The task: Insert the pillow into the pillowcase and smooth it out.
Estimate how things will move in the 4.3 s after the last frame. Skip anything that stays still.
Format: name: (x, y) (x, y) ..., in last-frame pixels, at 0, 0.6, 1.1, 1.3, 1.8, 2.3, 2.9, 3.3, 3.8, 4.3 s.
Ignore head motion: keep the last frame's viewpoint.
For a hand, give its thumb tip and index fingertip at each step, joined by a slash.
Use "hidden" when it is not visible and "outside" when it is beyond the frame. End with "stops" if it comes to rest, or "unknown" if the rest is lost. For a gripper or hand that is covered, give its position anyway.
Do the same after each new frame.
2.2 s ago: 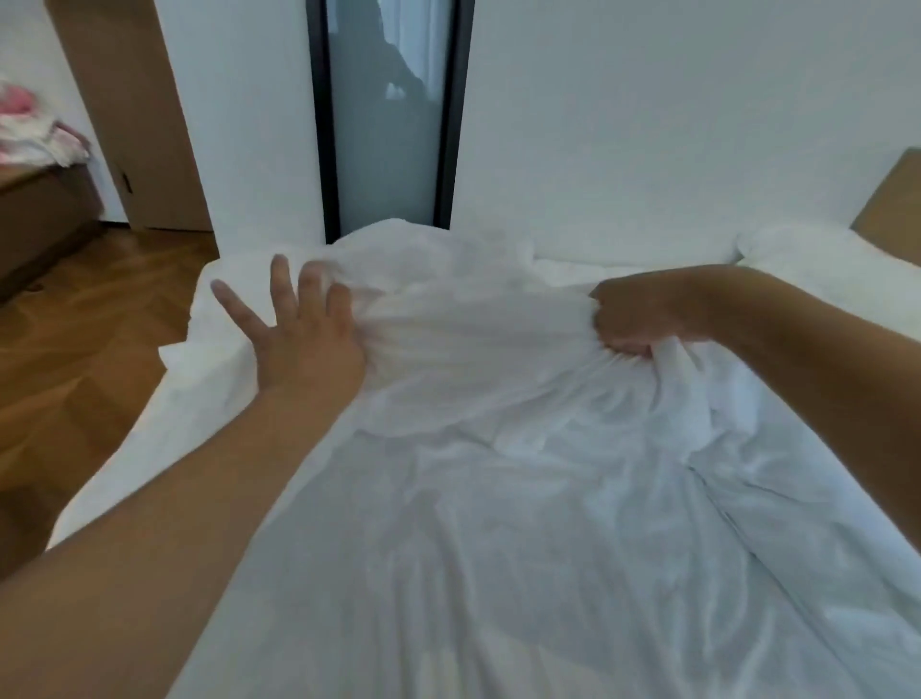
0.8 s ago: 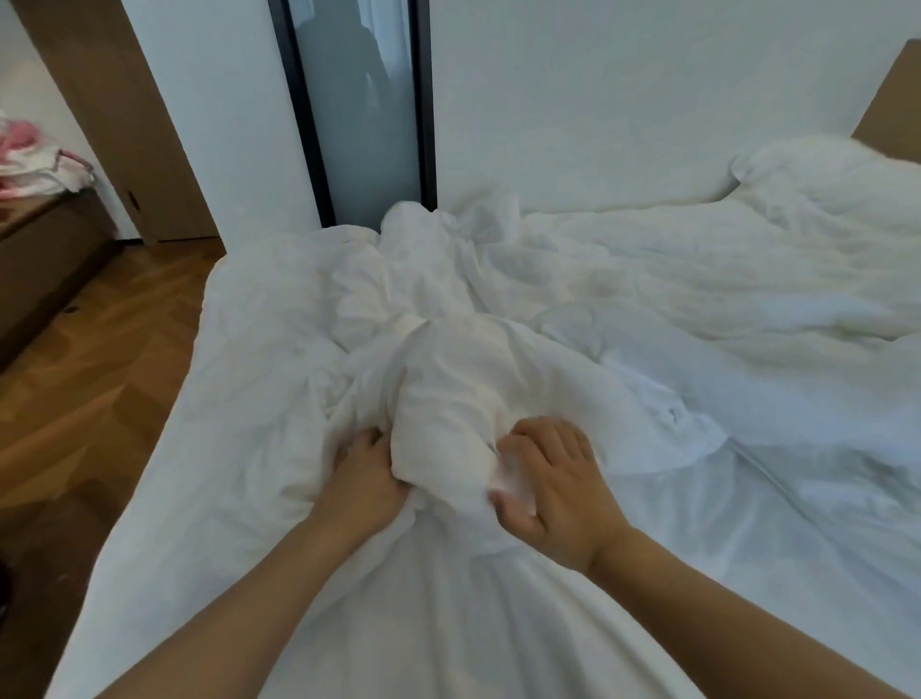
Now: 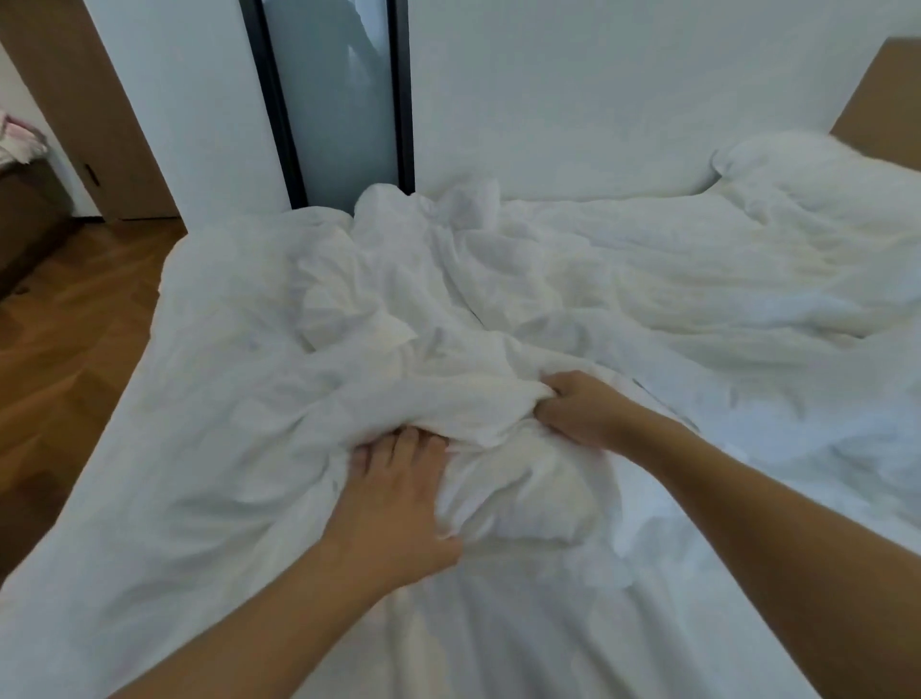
white duvet in its cover: (489, 360) (516, 380) (593, 612) (623, 567) (578, 554) (514, 518) (425, 496) (398, 510) (385, 588) (466, 590)
left hand: (455, 543)/(432, 458) (454, 494)/(449, 471) (366, 541)/(393, 463) outside/(508, 660) (415, 589)/(432, 561) (362, 536)/(346, 577) (310, 566)/(314, 551) (350, 698)/(357, 601) outside outside
right hand: (538, 404)/(532, 409) (488, 569)/(492, 455) (740, 549)/(720, 573) (839, 572)/(805, 557) outside/(555, 600) (405, 675)/(439, 557) (501, 558)/(475, 488) outside/(438, 575) outside/(469, 644) outside/(603, 610)

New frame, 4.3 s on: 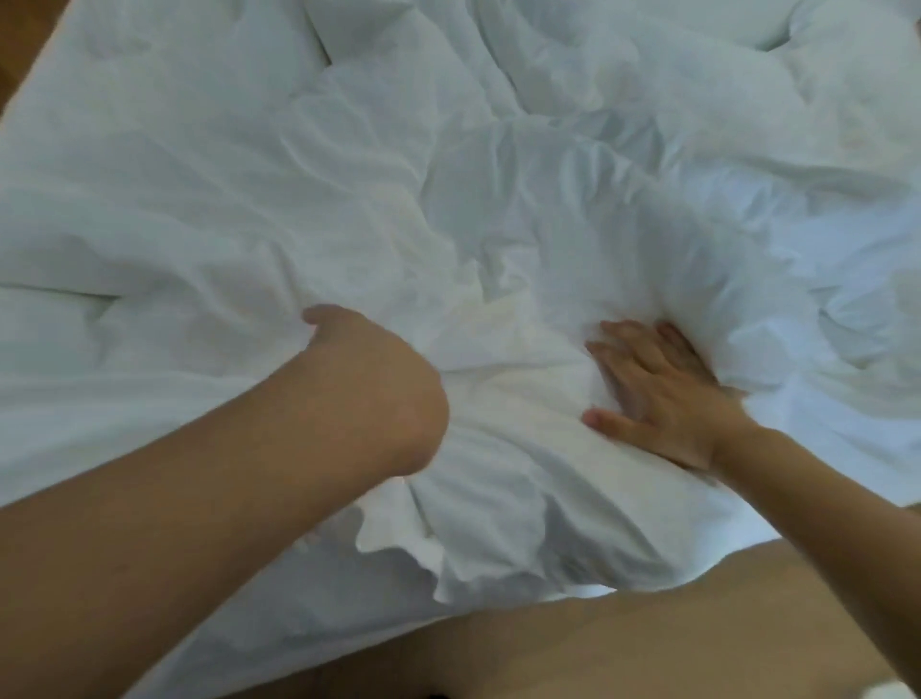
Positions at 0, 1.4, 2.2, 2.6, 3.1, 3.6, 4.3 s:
white duvet in its cover: (489, 274) (772, 272) (813, 317) (857, 314) (799, 312) (730, 310) (726, 309)
left hand: (434, 401)/(427, 399) (665, 372)/(634, 350) (724, 512)/(712, 534) (831, 429)/(803, 367) (821, 295)/(836, 305) (683, 459)/(638, 436) (624, 328)/(594, 321)
right hand: (590, 414)/(589, 339) outside outside/(897, 415) outside (772, 400)/(775, 400) (785, 409)/(776, 385) (770, 385)/(772, 370)

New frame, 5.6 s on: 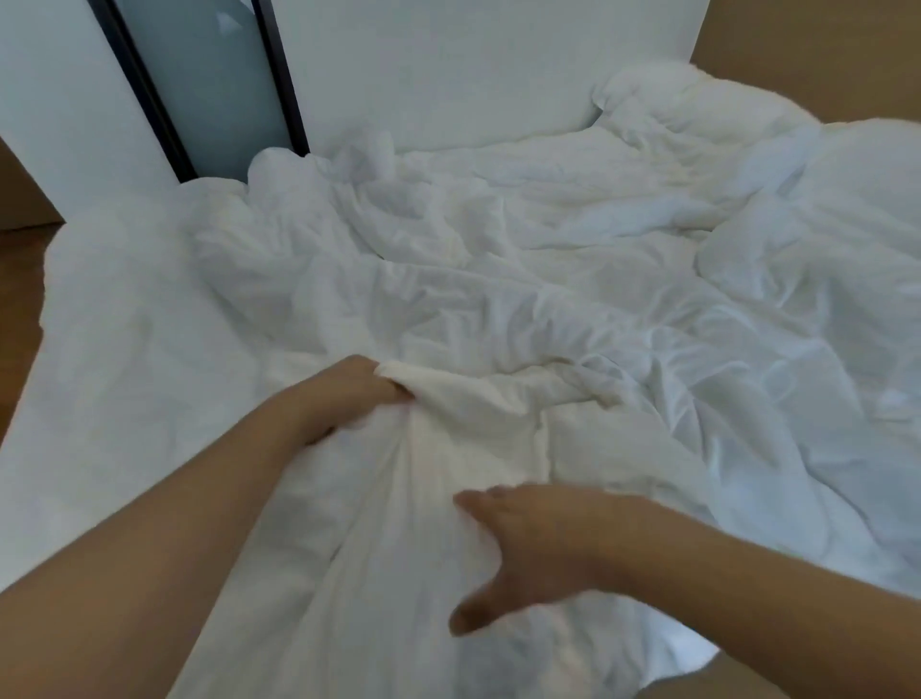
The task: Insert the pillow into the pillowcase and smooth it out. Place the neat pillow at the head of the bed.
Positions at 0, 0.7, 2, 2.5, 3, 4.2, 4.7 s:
white duvet in its cover: (504, 368) (499, 363) (625, 327) (634, 361) (691, 318) hidden hidden
left hand: (420, 398)/(417, 391) (420, 616)/(421, 486) (614, 268)/(612, 251) (688, 312)/(636, 330) (648, 304)/(636, 303) unknown
right hand: (468, 595)/(462, 476) (612, 370)/(587, 327) (759, 385)/(753, 399) (865, 243)/(789, 280) (855, 300)/(831, 286) unknown

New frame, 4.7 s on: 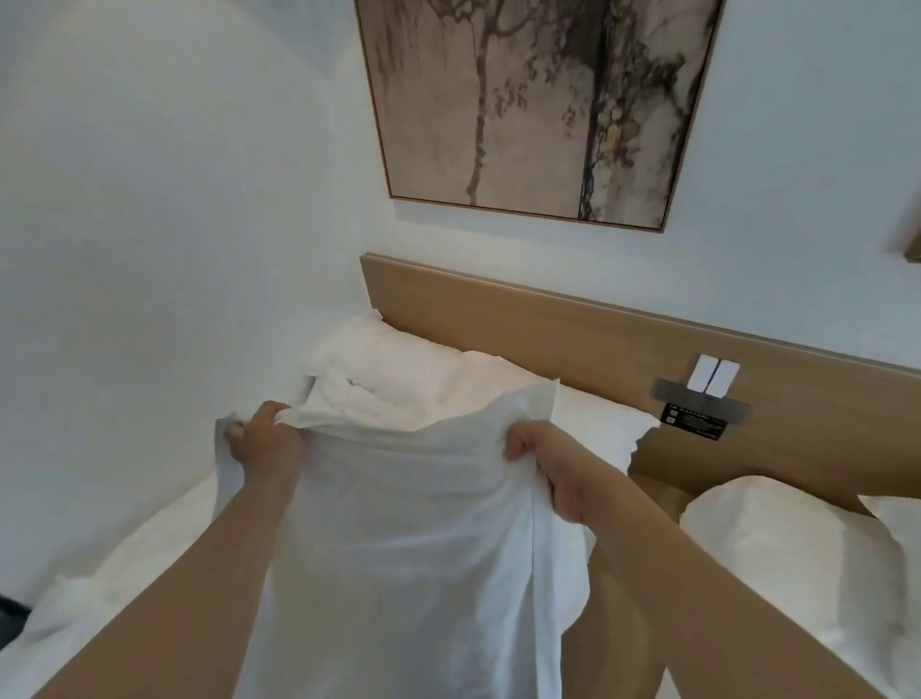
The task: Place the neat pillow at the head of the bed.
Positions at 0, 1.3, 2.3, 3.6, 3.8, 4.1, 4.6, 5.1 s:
white duvet in its cover: (396, 555) (486, 490) (496, 416) (523, 416) (520, 414) (506, 375) (479, 415) (477, 430)
left hand: (290, 421)/(300, 411) (485, 445)/(482, 448) (457, 371)/(451, 372) (496, 387)/(494, 392) (492, 393)/(492, 400) (479, 305)/(474, 306) (564, 443)/(542, 428) (555, 456)/(538, 436)
right hand: (511, 462)/(488, 450) (567, 492)/(568, 497) (532, 358)/(533, 358) (559, 385)/(559, 383) (560, 381)/(551, 386) (546, 322)/(543, 321) (536, 374)/(544, 394) (543, 378)/(566, 382)

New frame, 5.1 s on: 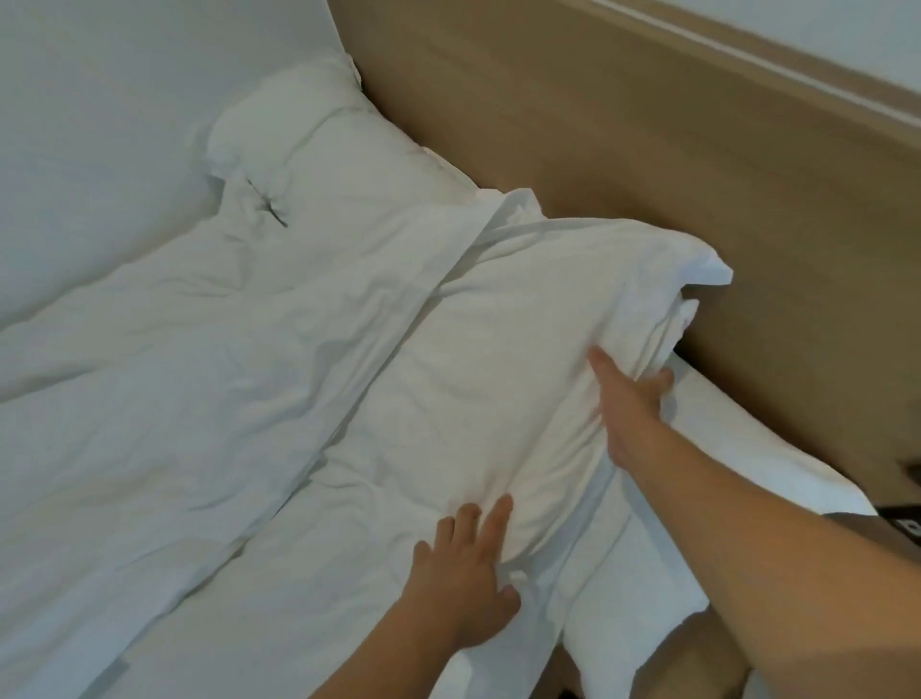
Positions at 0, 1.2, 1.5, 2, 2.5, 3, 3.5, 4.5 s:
white duvet in its cover: (345, 440) (279, 680) outside outside outside outside outside (59, 552)
left hand: (515, 581)/(506, 494) outside outside outside outside outside outside outside
right hand: (587, 343)/(657, 359) (442, 666)/(467, 616) outside/(511, 675) outside outside outside outside (79, 571)/(96, 555)

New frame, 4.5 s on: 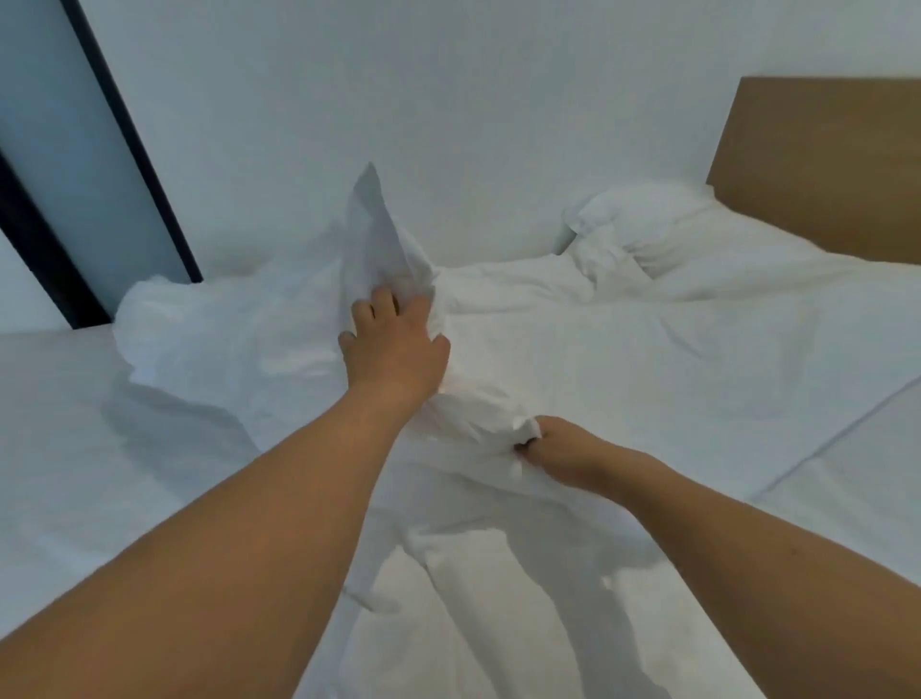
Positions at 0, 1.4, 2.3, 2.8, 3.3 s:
white duvet in its cover: (525, 404) (613, 338) (606, 317) outside outside
left hand: (437, 328)/(420, 291) (609, 311)/(595, 296) (609, 260)/(607, 265) outside outside
right hand: (517, 441)/(512, 441) (651, 328)/(661, 323) (655, 321)/(665, 333) outside outside

